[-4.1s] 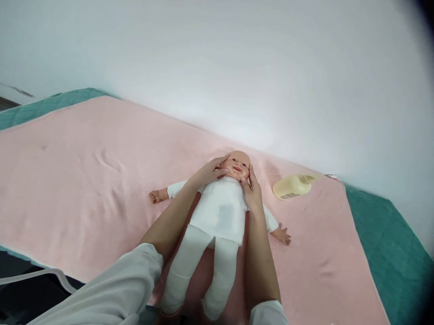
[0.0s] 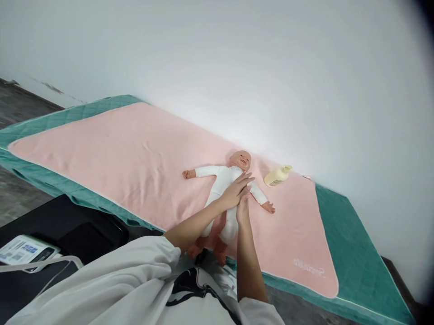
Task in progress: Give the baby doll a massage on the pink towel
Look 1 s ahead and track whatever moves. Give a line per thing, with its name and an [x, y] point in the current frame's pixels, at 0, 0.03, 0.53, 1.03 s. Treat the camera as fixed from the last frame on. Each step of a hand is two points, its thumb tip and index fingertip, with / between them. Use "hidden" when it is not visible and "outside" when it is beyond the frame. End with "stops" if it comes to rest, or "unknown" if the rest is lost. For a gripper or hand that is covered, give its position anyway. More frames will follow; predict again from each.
left hand: [254, 190]/[257, 186] [251, 187]/[253, 184] [216, 161]/[222, 169] unknown
right hand: [246, 193]/[244, 178] [244, 193]/[241, 179] [228, 191]/[222, 183] [242, 183]/[244, 176]

